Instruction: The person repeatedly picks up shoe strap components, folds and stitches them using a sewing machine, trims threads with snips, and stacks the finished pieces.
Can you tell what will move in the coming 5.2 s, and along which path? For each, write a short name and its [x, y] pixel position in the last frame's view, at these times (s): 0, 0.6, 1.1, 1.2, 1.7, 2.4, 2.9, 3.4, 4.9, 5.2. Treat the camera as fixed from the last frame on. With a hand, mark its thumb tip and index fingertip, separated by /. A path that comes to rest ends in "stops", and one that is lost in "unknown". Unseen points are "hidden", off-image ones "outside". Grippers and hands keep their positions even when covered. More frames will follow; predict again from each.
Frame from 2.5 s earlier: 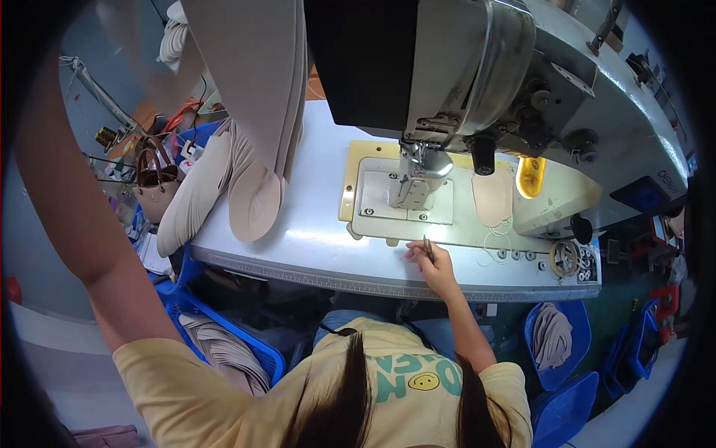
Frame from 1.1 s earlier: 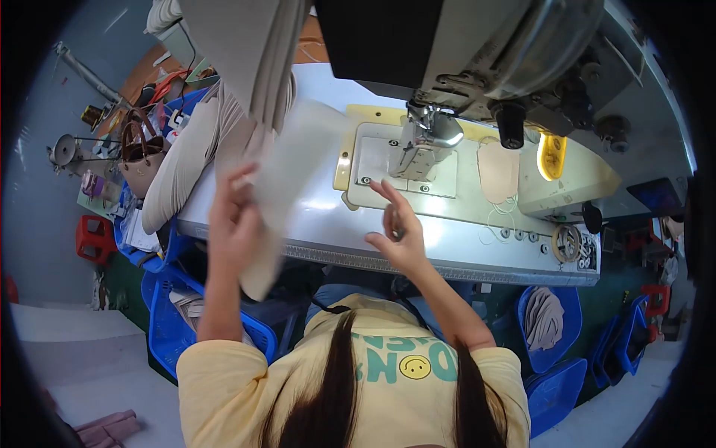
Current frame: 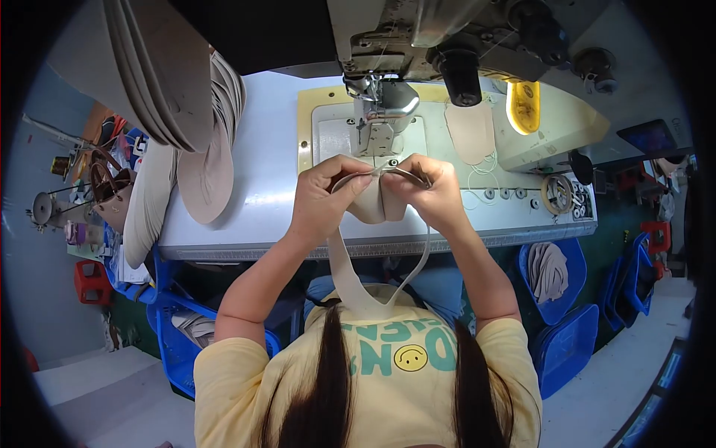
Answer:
metal thread snips: [412, 177] [412, 175] [410, 177] [409, 176] [469, 119] hidden hidden [408, 148] [411, 134] [423, 126]
beige shoe strap piece: [369, 213] [376, 220] [372, 220] [370, 219] [385, 153] [384, 140] [385, 139] [372, 167] [395, 156] [405, 147]
left hand: [366, 181]/[369, 171] [373, 194]/[373, 190] [370, 183]/[368, 182] [369, 183]/[367, 182] [365, 108]/[364, 95] [362, 105]/[363, 90] [361, 104]/[363, 88] [361, 107]/[362, 95] [365, 102]/[370, 98] [364, 105]/[369, 99]
right hand: [390, 181]/[391, 180] [389, 194]/[384, 187] [382, 193]/[382, 191] [380, 191]/[380, 190] [429, 131]/[432, 127] [428, 111]/[434, 104] [428, 111]/[440, 100] [423, 145]/[395, 122] [425, 132]/[390, 108] [425, 124]/[398, 104]

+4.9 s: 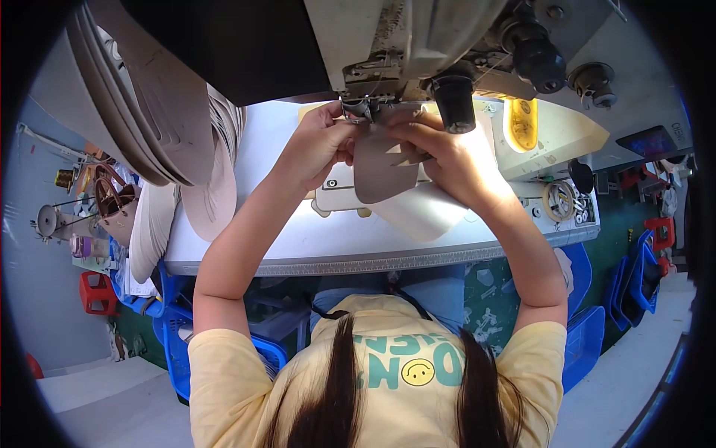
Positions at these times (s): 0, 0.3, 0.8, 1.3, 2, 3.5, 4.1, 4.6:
metal thread snips: [409, 153] [421, 145] [423, 143] [425, 142] [435, 227] hidden [426, 233] [398, 185]
beige shoe strap piece: [394, 177] [403, 168] [405, 170] [400, 171] [384, 155] [449, 200] [374, 208] [282, 275]
left hand: [362, 123]/[367, 118] [362, 126]/[367, 120] [365, 123]/[364, 121] [362, 123]/[363, 120] [372, 168]/[365, 158] [356, 230]/[350, 226] [351, 223]/[361, 190] [196, 266]/[227, 235]
right hand: [423, 151]/[388, 129] [423, 143]/[396, 124] [417, 138]/[409, 126] [419, 138]/[402, 121] [429, 218]/[406, 188] [433, 192]/[457, 166] [400, 209]/[404, 179] [363, 183]/[367, 175]

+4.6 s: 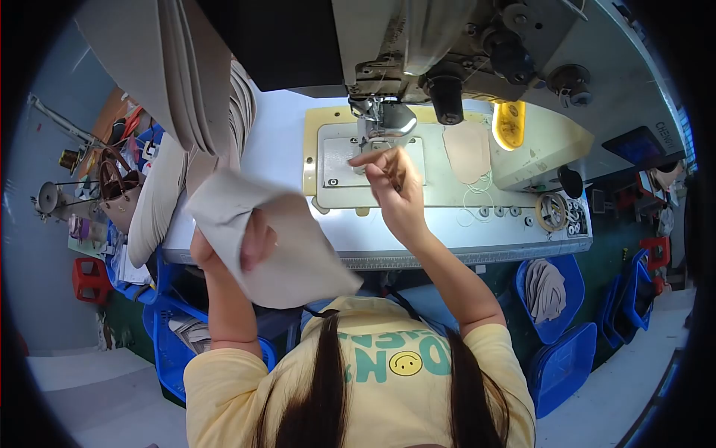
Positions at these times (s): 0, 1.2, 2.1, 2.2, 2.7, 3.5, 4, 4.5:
metal thread snips: [396, 179] [396, 188] [417, 187] [418, 185] [405, 193] [400, 202] [429, 196] [415, 196]
beige shoe strap piece: [285, 246] [325, 187] [334, 195] [333, 208] [335, 229] [338, 197] [349, 228] [344, 201]
left hand: [204, 231]/[239, 203] [252, 185]/[267, 184] [265, 190]/[286, 181] [253, 196]/[280, 181] [246, 203]/[267, 173] [280, 175]/[293, 173] [314, 202]/[323, 200] [276, 213]/[280, 181]
right hand: [364, 175]/[368, 169] [381, 188]/[373, 194] [398, 189]/[384, 180] [396, 188]/[386, 185] [394, 193]/[375, 195] [378, 201]/[378, 205] [402, 196]/[414, 198] [414, 201]/[422, 198]

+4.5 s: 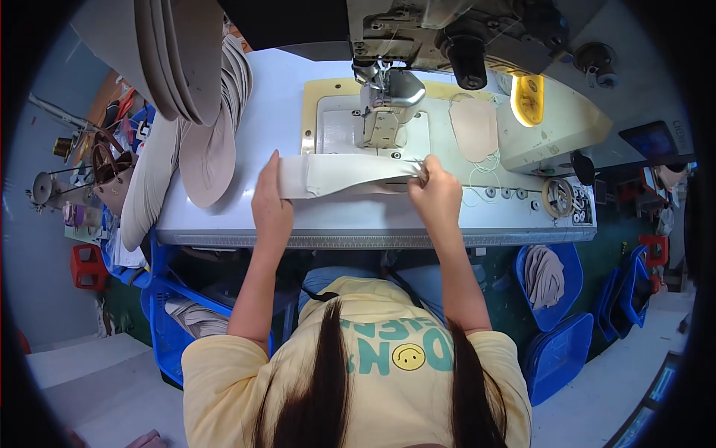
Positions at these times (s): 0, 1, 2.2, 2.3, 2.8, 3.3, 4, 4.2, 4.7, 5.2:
metal thread snips: [421, 172] [398, 175] [407, 184] [407, 184] [408, 187] [409, 189] [377, 199] [351, 228] [433, 208] [429, 218]
beige shoe strap piece: hidden hidden hidden hidden [149, 208] [149, 208] [186, 189] [278, 244] [390, 217] [387, 233]
right hand: [419, 178]/[427, 174] [379, 183]/[380, 184] [388, 189]/[389, 191] [388, 190]/[389, 192] [391, 193]/[392, 196] [389, 194]/[389, 195] [353, 201]/[348, 180] [319, 237]/[311, 189] [402, 201]/[397, 202] [409, 210]/[404, 210]

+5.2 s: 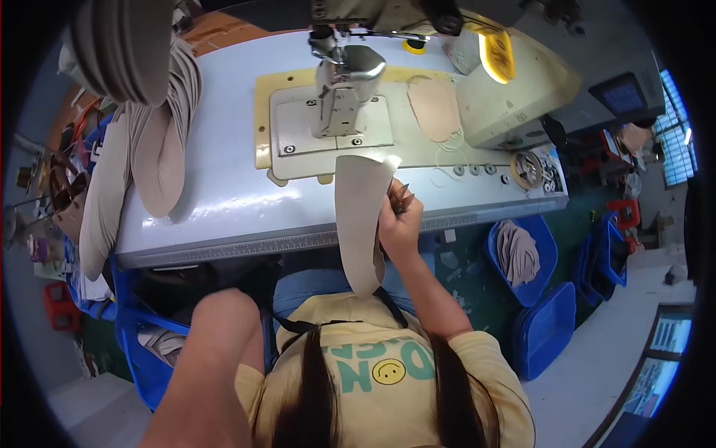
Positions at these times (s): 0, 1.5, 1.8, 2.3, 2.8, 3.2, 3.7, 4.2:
metal thread snips: [402, 199] [394, 165] [384, 169] [380, 117] hidden hidden hidden [381, 116]
beige shoe strap piece: [360, 218] [370, 199] [360, 199] [345, 158] [357, 89] [353, 83] [357, 84] [329, 99]
left hand: outside [345, 177]/[351, 172] [347, 172]/[341, 170] [331, 126]/[328, 126] [331, 69]/[327, 57] [332, 66]/[328, 52] [331, 66]/[329, 47] [326, 66]/[332, 52]
right hand: [379, 193]/[374, 195] [371, 178]/[369, 178] [364, 182]/[363, 177] [345, 136]/[349, 138] [394, 72]/[401, 76] [392, 64]/[401, 74] [397, 64]/[407, 68] [393, 105]/[363, 76]

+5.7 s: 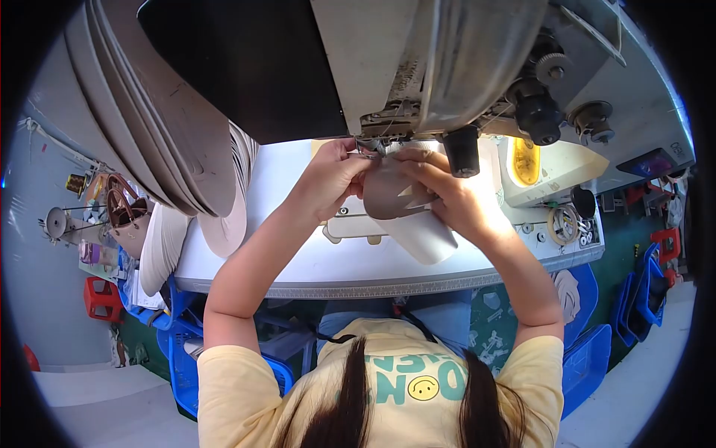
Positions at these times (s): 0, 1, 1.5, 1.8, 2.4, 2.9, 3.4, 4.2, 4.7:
metal thread snips: [423, 202] [437, 175] [430, 193] [477, 193] [431, 256] [424, 242] [434, 244] [415, 238] [402, 236]
beige shoe strap piece: [403, 202] [417, 190] [414, 197] [460, 198] [399, 255] [76, 184] hidden hidden hidden
beige shoe strap piece: hidden hidden hidden hidden hidden [209, 238] [209, 238] [222, 212] [364, 254]
left hand: [374, 158]/[380, 151] [379, 154]/[378, 151] [368, 154]/[369, 154] [376, 205]/[380, 193] [346, 257]/[361, 238] unknown
right hand: [427, 191]/[403, 169] [436, 164]/[431, 156] [439, 180]/[416, 159] [450, 186]/[449, 175] [412, 267]/[405, 253] [407, 255]/[398, 252] [416, 253]/[406, 250] [395, 247]/[389, 243] [372, 233]/[374, 217]

